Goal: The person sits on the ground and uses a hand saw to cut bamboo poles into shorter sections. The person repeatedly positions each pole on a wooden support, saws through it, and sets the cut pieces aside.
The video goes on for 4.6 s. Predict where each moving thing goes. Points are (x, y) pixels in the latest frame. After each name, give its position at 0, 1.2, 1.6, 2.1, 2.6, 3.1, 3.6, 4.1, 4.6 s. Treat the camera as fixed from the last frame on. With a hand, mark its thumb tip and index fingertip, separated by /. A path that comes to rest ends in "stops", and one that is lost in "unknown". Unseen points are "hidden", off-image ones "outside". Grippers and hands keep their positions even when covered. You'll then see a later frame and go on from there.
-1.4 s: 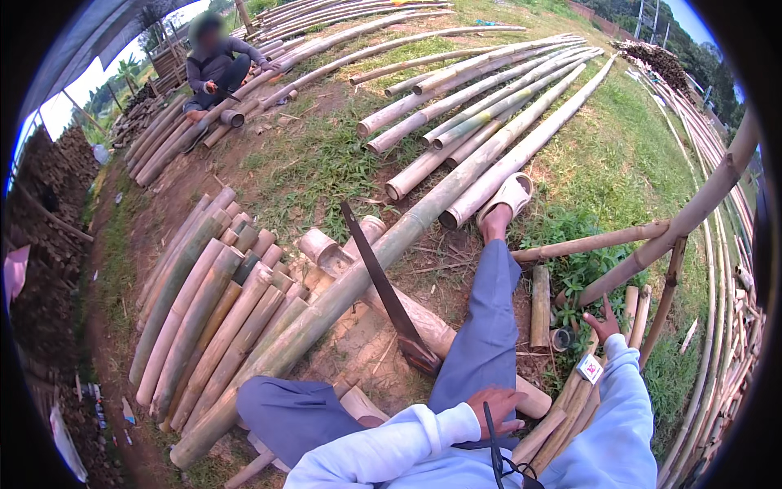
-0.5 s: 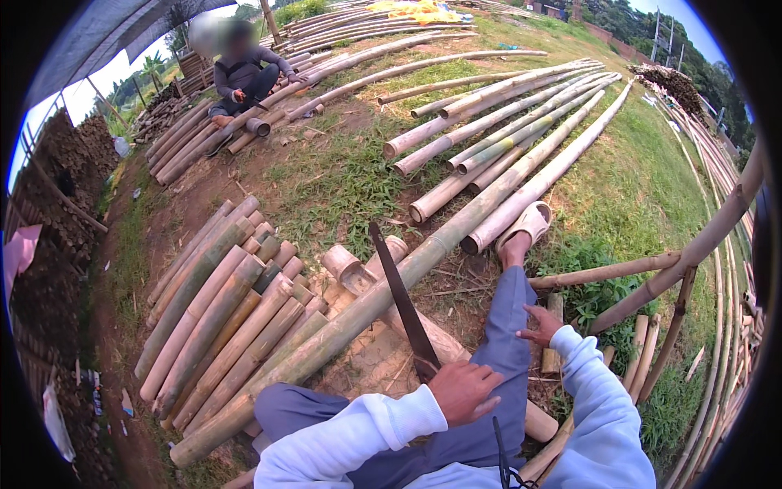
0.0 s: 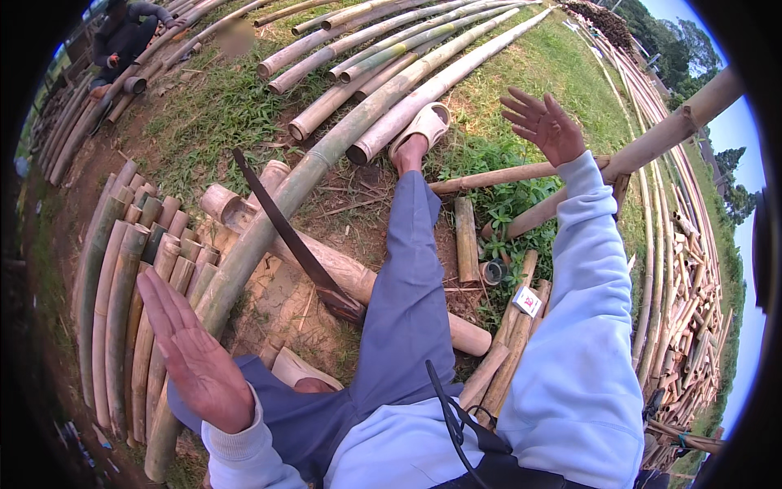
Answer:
hand saw: (305, 259) (305, 259) (305, 259) (305, 259) (305, 259) (305, 259) (305, 259) (312, 239) (279, 246)
long green bamboo pole: (299, 183) (299, 183) (299, 183) (299, 183) (299, 183) (299, 183) (285, 204) (306, 192) (282, 207)
right hand: (544, 93)/(507, 90) outside (352, 140)/(343, 92) (397, 255)/(397, 228) (352, 116)/(363, 63) (329, 344)/(323, 336) (335, 326)/(336, 317) (346, 317)/(341, 307) (325, 334)/(298, 320)

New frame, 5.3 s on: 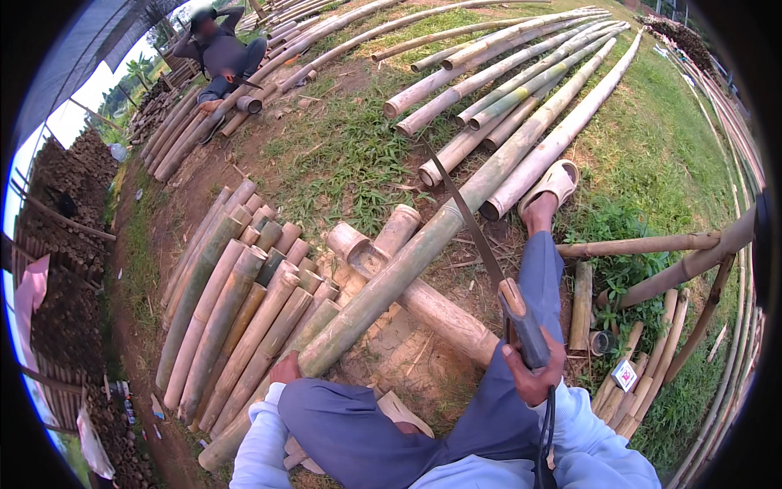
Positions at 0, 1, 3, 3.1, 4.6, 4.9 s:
hand saw: (492, 267) (325, 367) (292, 339) (282, 335) (313, 347) (347, 392)
long green bamboo pole: (424, 246) (409, 256) (421, 247) (422, 247) (413, 248) (413, 255)
left hand: (302, 369)/(295, 355) (336, 360)/(312, 340) (339, 365)/(317, 344) (340, 365)/(317, 345) (339, 355)/(314, 333) (342, 356)/(318, 335)
right hand: (508, 346)/(518, 338) (445, 379)/(454, 371) (456, 396)/(455, 385) (443, 385)/(443, 374) (409, 353)/(411, 345) (477, 413)/(478, 403)

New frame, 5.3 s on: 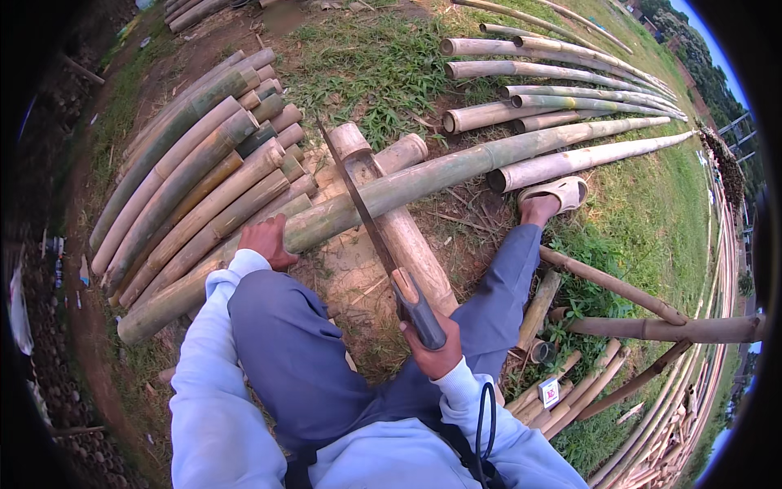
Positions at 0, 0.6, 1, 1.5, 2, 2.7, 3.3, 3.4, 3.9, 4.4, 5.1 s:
hand saw: (384, 253) (380, 256) (372, 220) (376, 236) (406, 290) (370, 231) (370, 238) (368, 241) (372, 237) (373, 232) (377, 231)
long green bamboo pole: (422, 181) (422, 181) (427, 181) (425, 189) (424, 188) (440, 177) (432, 183) (426, 185) stops
right hand: (406, 328)/(411, 317) (405, 338)/(410, 326) (395, 297)/(399, 286) (406, 311)/(406, 298) (432, 360)/(434, 351) (387, 298)/(393, 284) (387, 305)/(392, 293) (389, 307)/(393, 296) (392, 306)/(397, 293) (395, 302)/(399, 290) (400, 302)/(405, 293)

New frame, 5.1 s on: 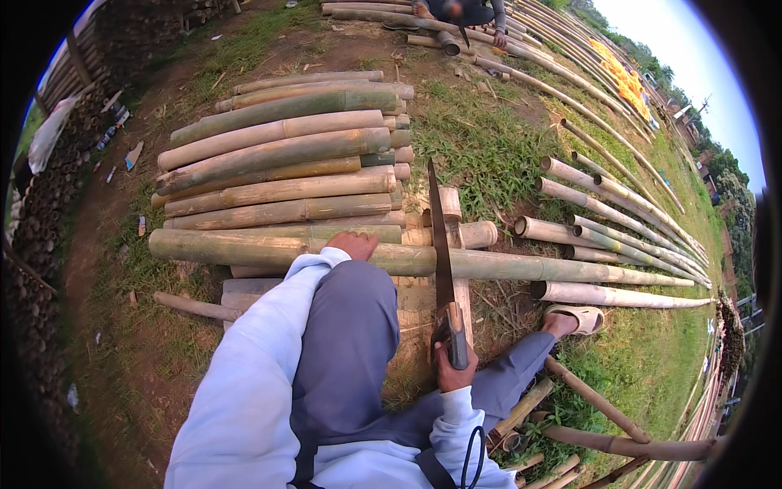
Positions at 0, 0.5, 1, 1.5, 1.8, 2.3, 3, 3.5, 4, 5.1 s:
hand saw: (445, 281) (445, 283) (436, 285) (439, 288) (447, 321) (442, 266) (442, 273) (441, 264) (442, 277) (435, 278)
left hand: (366, 260)/(367, 244) (363, 259)/(363, 244) (358, 255)/(358, 243) (356, 278)/(357, 245) (355, 277)/(357, 240) (358, 277)/(359, 244) (356, 274)/(358, 241) (358, 274)/(359, 241) (358, 274)/(360, 242) (355, 281)/(357, 248)
right hand: (436, 346)/(442, 340) (431, 344)/(438, 339) (423, 342)/(432, 335) (427, 346)/(434, 342) (434, 395)/(444, 382) (431, 333)/(436, 328) (428, 338)/(435, 331) (432, 329)/(437, 326) (434, 342)/(439, 338) (426, 330)/(433, 324)

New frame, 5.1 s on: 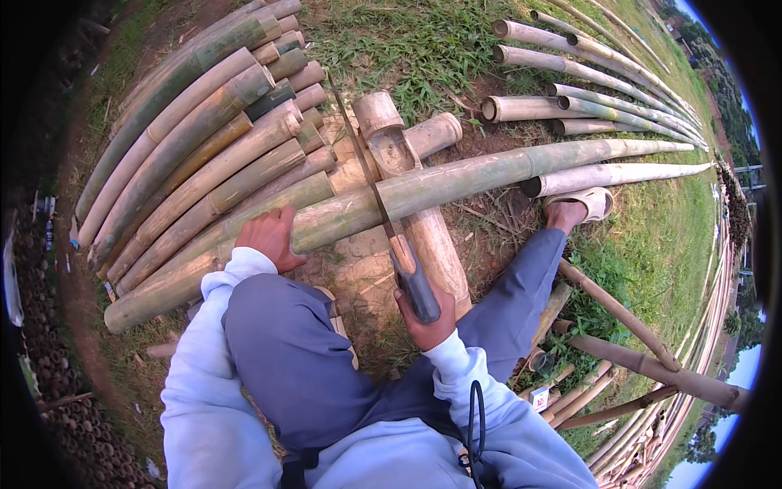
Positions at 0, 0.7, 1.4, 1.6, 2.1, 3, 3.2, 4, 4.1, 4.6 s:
hand saw: (387, 224) (430, 336) (427, 331) (387, 211) (403, 263) (415, 267) (426, 291) (385, 205) (394, 252) (395, 209)
right hand: (395, 295)/(403, 283) (451, 427)/(456, 417) (447, 403)/(450, 390) (406, 293)/(412, 289) (421, 338)/(425, 331) (432, 350)/(437, 344) (448, 370)/(452, 363) (399, 280)/(408, 277) (415, 333)/(421, 321) (404, 289)/(413, 286)

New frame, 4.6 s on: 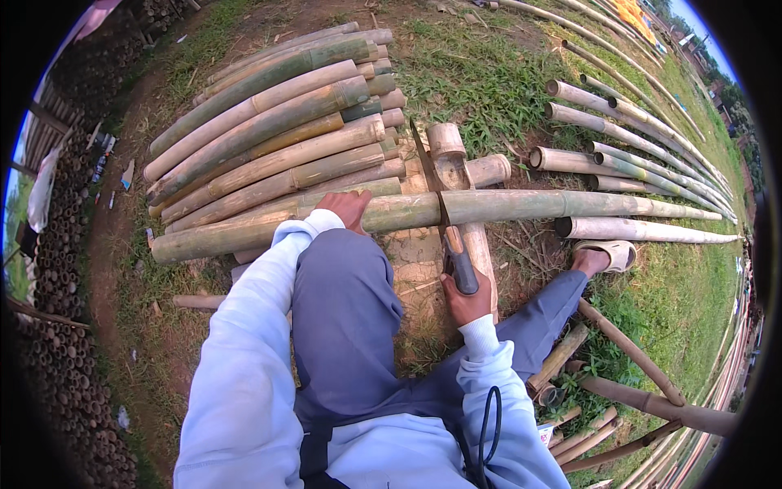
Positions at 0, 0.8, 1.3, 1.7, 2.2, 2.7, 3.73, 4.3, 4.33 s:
hand saw: (444, 218) (451, 304) (431, 218) (432, 217) (448, 289) (450, 303) (439, 262) (455, 252) (466, 252)
left hand: (358, 236)/(355, 202) (353, 243)/(348, 209) (347, 237)/(346, 202) (353, 239)/(351, 205) (351, 243)/(349, 208) (352, 242)/(349, 208) (349, 243)/(349, 206) (334, 254)/(334, 214) (332, 257)/(332, 218)
right hand: (440, 287)/(448, 286) (453, 375)/(459, 358) (428, 270)/(433, 268) (430, 273)/(438, 269) (454, 357)/(459, 344) (451, 370)/(457, 356) (442, 336)/(447, 327) (462, 326)/(467, 314) (472, 336)/(478, 323)

